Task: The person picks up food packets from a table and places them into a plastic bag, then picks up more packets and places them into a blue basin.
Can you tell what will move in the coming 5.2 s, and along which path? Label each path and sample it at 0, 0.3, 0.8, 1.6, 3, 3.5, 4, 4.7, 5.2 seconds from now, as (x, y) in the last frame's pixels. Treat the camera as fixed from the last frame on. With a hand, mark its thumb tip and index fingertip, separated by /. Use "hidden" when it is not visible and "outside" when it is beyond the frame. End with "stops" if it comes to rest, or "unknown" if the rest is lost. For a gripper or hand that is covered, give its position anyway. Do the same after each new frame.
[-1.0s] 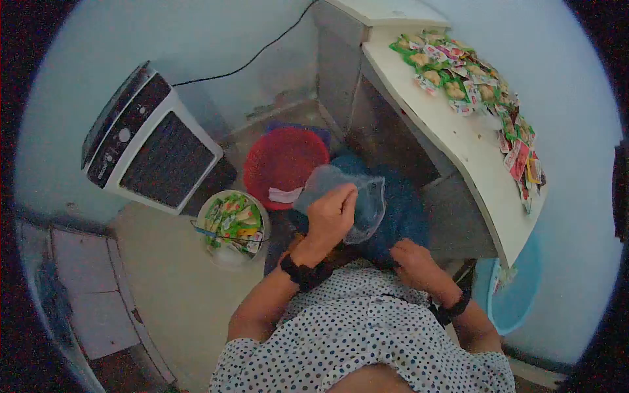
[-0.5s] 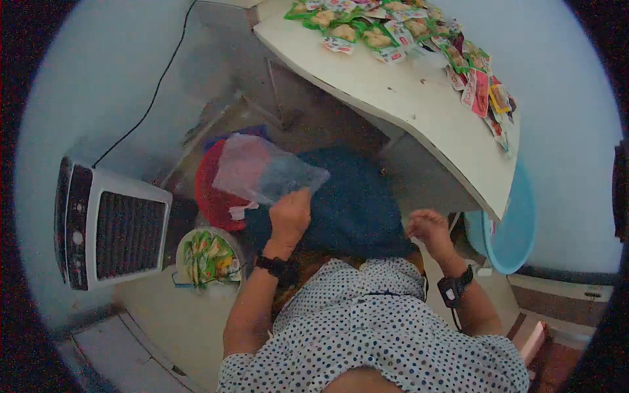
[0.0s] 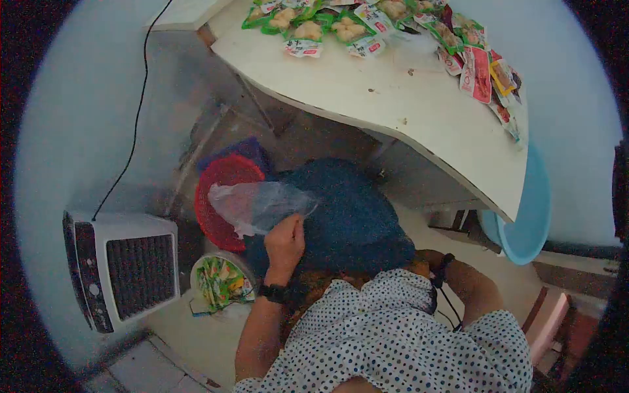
clear plastic bag: (261, 205) (259, 201) (257, 202) (258, 198) (310, 206) (304, 192) (320, 162) (318, 177) (299, 189)
left hand: (300, 221)/(300, 217) (294, 219)/(293, 215) (293, 220)/(290, 215) (291, 216)/(290, 212) (263, 283)/(262, 282) (340, 254)/(340, 252) (342, 195)/(340, 194) (270, 188)/(269, 190) (301, 145)/(299, 148)
right hand: (413, 263)/(411, 260) (409, 268)/(406, 266) (401, 288)/(396, 284) (416, 273)/(410, 268) (327, 251)/(331, 243) (313, 249)/(317, 239) (335, 215)/(335, 209) (343, 213)/(343, 211) (351, 208)/(350, 206)

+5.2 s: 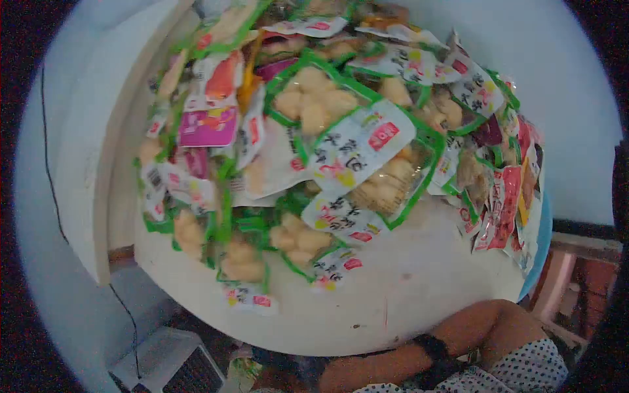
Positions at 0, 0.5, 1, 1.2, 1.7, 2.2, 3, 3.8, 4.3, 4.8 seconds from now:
clear plastic bag: (307, 367) (320, 364) outside outside outside outside outside outside outside (272, 391)
left hand: (289, 313)/(286, 309) (293, 315)/(290, 309) (307, 379)/(302, 371) (324, 390)/(320, 382) outside/(346, 388) outside/(296, 387) (309, 366)/(307, 360) (353, 365)/(346, 362) outside outside
right hand: (355, 374)/(353, 369) (359, 392)/(353, 387) outside outside outside outside outside outside outside (347, 389)/outside

